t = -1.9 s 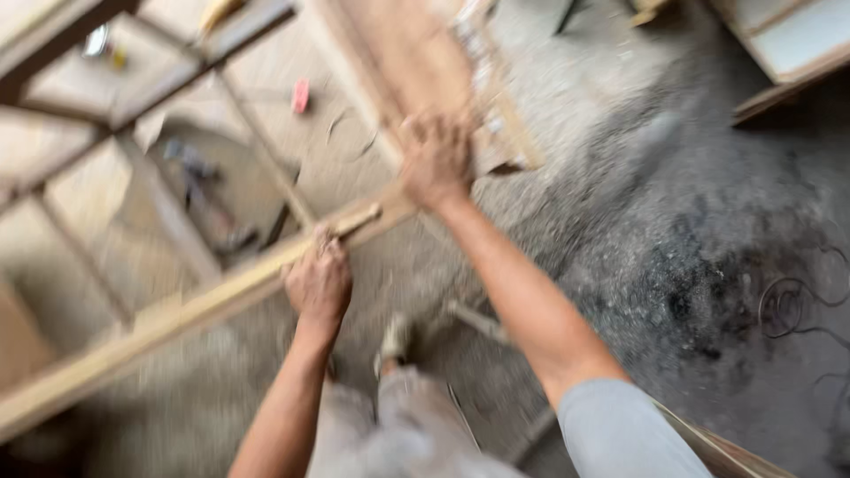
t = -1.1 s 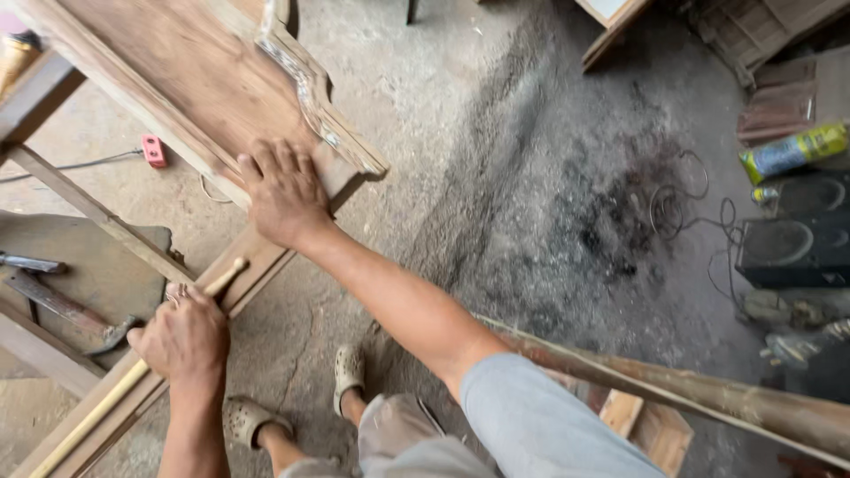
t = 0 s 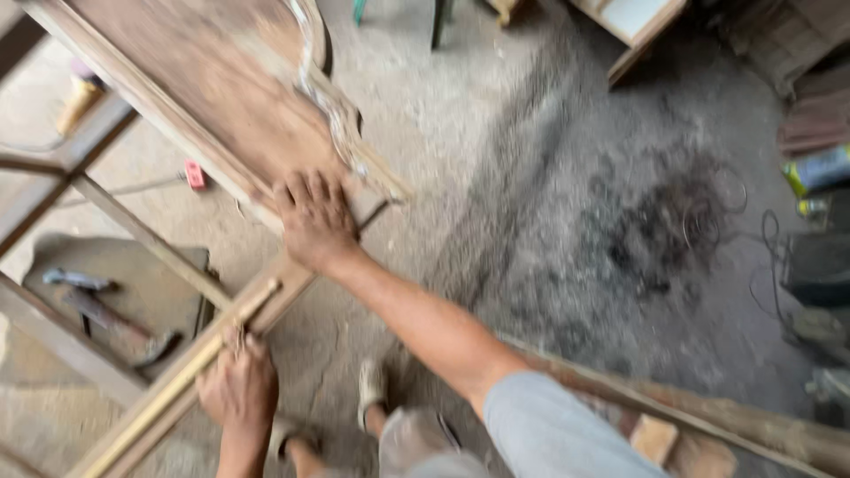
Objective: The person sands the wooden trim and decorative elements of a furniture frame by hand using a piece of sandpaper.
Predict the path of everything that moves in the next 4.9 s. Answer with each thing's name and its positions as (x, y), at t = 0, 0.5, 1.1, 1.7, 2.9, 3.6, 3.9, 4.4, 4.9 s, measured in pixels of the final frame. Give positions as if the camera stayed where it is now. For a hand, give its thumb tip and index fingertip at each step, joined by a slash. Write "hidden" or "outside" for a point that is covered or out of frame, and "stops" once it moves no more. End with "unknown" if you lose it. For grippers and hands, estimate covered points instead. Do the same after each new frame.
folded piece of reddish sandpaper: (235, 337) (229, 332) (228, 334) hidden hidden (241, 339) (229, 336) (234, 303) (238, 301)
left hand: (253, 335)/(236, 327) (240, 323)/(226, 310) (257, 331)/(224, 316) (212, 343)/(214, 327) (231, 379)/(232, 358) (250, 345)/(245, 337) (241, 334)/(224, 322) (249, 309)/(247, 317) (246, 322)/(247, 318)
right hand: (295, 215)/(285, 187) (294, 208)/(283, 178) (301, 205)/(289, 187) (294, 245)/(270, 188) (296, 236)/(289, 196) (306, 248)/(292, 216) (292, 247)/(280, 212) (300, 240)/(287, 208) (294, 251)/(275, 204)

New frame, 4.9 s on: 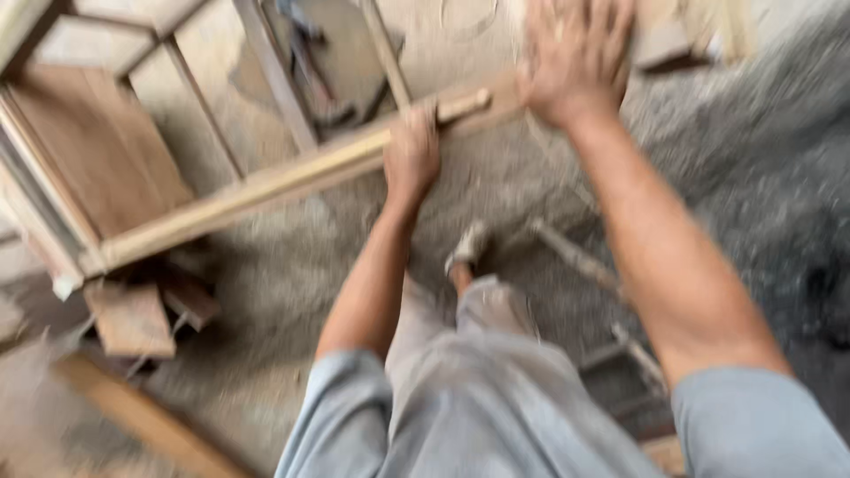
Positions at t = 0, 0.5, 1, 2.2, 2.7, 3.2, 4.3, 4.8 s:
folded piece of reddish sandpaper: (435, 95) (443, 94) (450, 94) (495, 95) (494, 119) (467, 116) (405, 103) (410, 165)
left hand: (431, 121)/(431, 118) (429, 142)/(422, 150) (455, 112)/(453, 81) (498, 112)/(496, 78) (509, 124)/(503, 91) (441, 133)/(438, 120) (413, 123)/(405, 133) (418, 119)/(406, 127)
right hand: (517, 66)/outside (522, 66)/outside (527, 45)/outside (524, 42)/(530, 8) (525, 51)/(523, 23) (536, 31)/outside (536, 45)/(540, 10) (538, 53)/(539, 7)

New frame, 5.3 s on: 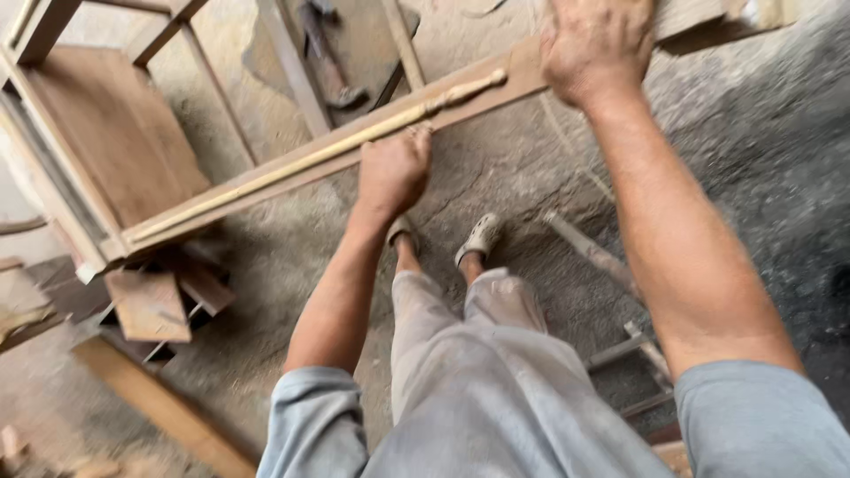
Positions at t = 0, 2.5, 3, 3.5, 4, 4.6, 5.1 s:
folded piece of reddish sandpaper: (420, 135) (369, 126) (334, 156) (438, 189) (372, 173) (348, 180) (393, 156)
left hand: (424, 132)/(419, 136) (372, 137)/(378, 116) (339, 153)/(333, 156) (428, 182)/(420, 198) (351, 166)/(356, 166) (337, 158)/(354, 140) (359, 171)/(377, 111)
right hand: (546, 39)/(549, 2) (587, 33)/(606, 41) (551, 29)/outside (421, 207)/(425, 173) (368, 187)/(390, 159) (328, 177)/(339, 154) (383, 158)/(412, 118)

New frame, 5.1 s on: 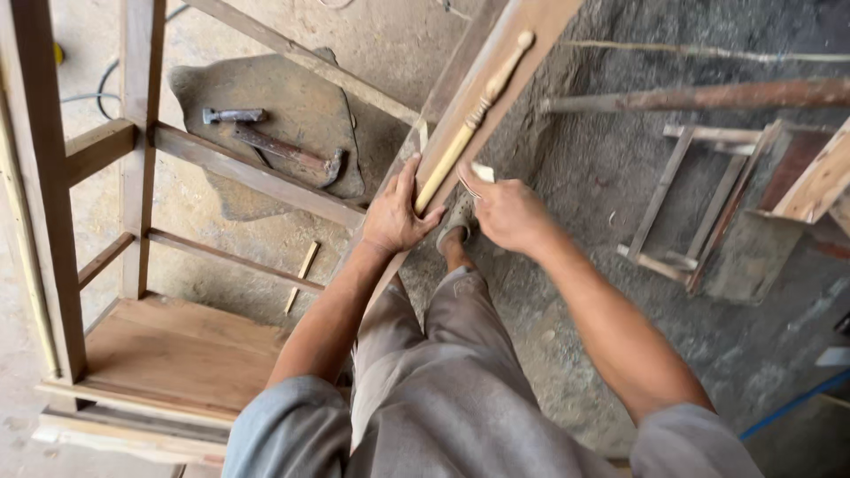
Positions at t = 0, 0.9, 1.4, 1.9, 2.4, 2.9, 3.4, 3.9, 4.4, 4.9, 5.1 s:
folded piece of reddish sandpaper: (479, 175) (463, 110) (543, 61) (499, 147) (519, 120) (463, 235) (501, 191) (535, 196) (520, 211) (536, 116) (494, 110)
left hand: (440, 211)/(412, 153) (447, 215)/(415, 158) (446, 209)/(415, 153) (444, 219)/(411, 160) (443, 213)/(411, 158) (444, 249)/(456, 223) (479, 211)/(484, 197) (528, 220)/(528, 212) (505, 232)/(480, 211) (415, 211)/(390, 205) (377, 225)/(363, 234)
right hand: (471, 184)/(469, 132) (476, 132)/(483, 120) (527, 103)/(522, 78) (489, 162)/(487, 113) (502, 147)/(497, 103) (476, 215)/(453, 217) (512, 192)/(514, 184) (556, 230)/(559, 211) (521, 239)/(506, 224) (520, 131)/(516, 125) (480, 115)/(484, 110)

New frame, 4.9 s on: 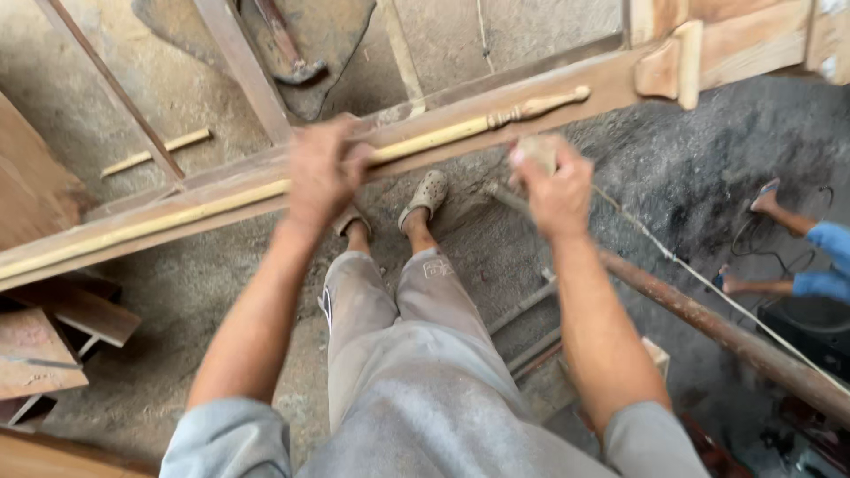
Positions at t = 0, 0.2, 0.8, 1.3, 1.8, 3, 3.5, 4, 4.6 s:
folded piece of reddish sandpaper: (537, 153) (514, 118) (480, 102) (504, 148) (481, 100) (489, 128) (493, 122) (496, 102) (503, 119)
left hand: (372, 154)/(351, 128) (315, 143)/(289, 143) (314, 148)/(294, 154) (316, 152)/(292, 158) (312, 145)/(290, 151) (313, 146)/(289, 156) (313, 142)/(292, 149) (312, 149)/(292, 156) (312, 147)/(291, 158)
right hand: (517, 154)/(515, 148) (498, 113)/(507, 111) (486, 102)/(487, 104) (499, 141)/(499, 141) (485, 98)/(486, 96) (480, 110)/(493, 128) (482, 119)/(499, 128) (496, 92)/(503, 111) (507, 116)/(511, 123)

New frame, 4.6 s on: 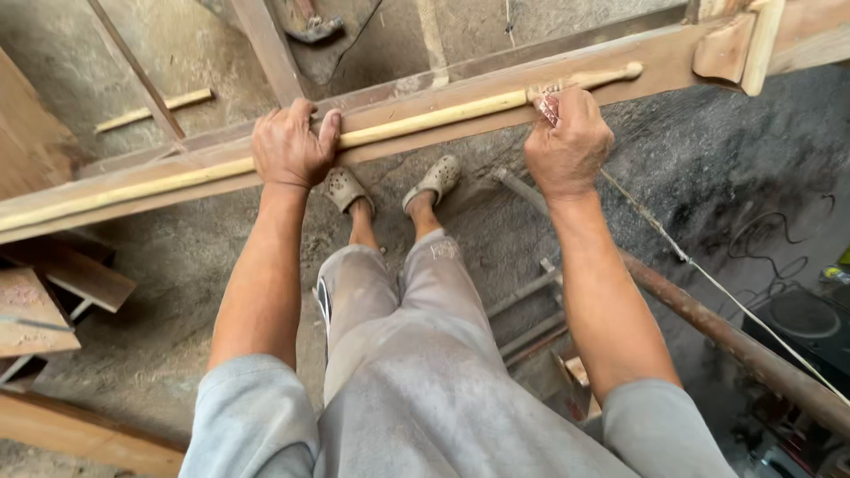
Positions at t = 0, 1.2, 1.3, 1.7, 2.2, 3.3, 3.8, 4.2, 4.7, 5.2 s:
folded piece of reddish sandpaper: (547, 108) (537, 94) (525, 82) (535, 96) (527, 103) (533, 101) (532, 131) (581, 92) (526, 94) (528, 96)
left hand: (336, 112)/(312, 122) (338, 112)/(311, 116) (338, 113)/(311, 119) (338, 107)/(311, 113) (335, 111)/(310, 113) (336, 106)/(311, 110) (337, 112)/(313, 113) (334, 104)/(308, 112) (298, 111)/(291, 105) (288, 98)/(286, 91)
right hand: (552, 106)/(555, 113) (537, 89)/(548, 98) (527, 85)/(539, 90) (533, 95)/(543, 88) (525, 94)/(536, 92) (531, 99)/(535, 110) (526, 130)/(528, 120) (573, 97)/(573, 88) (540, 88)/(526, 84) (521, 107)/(531, 87)

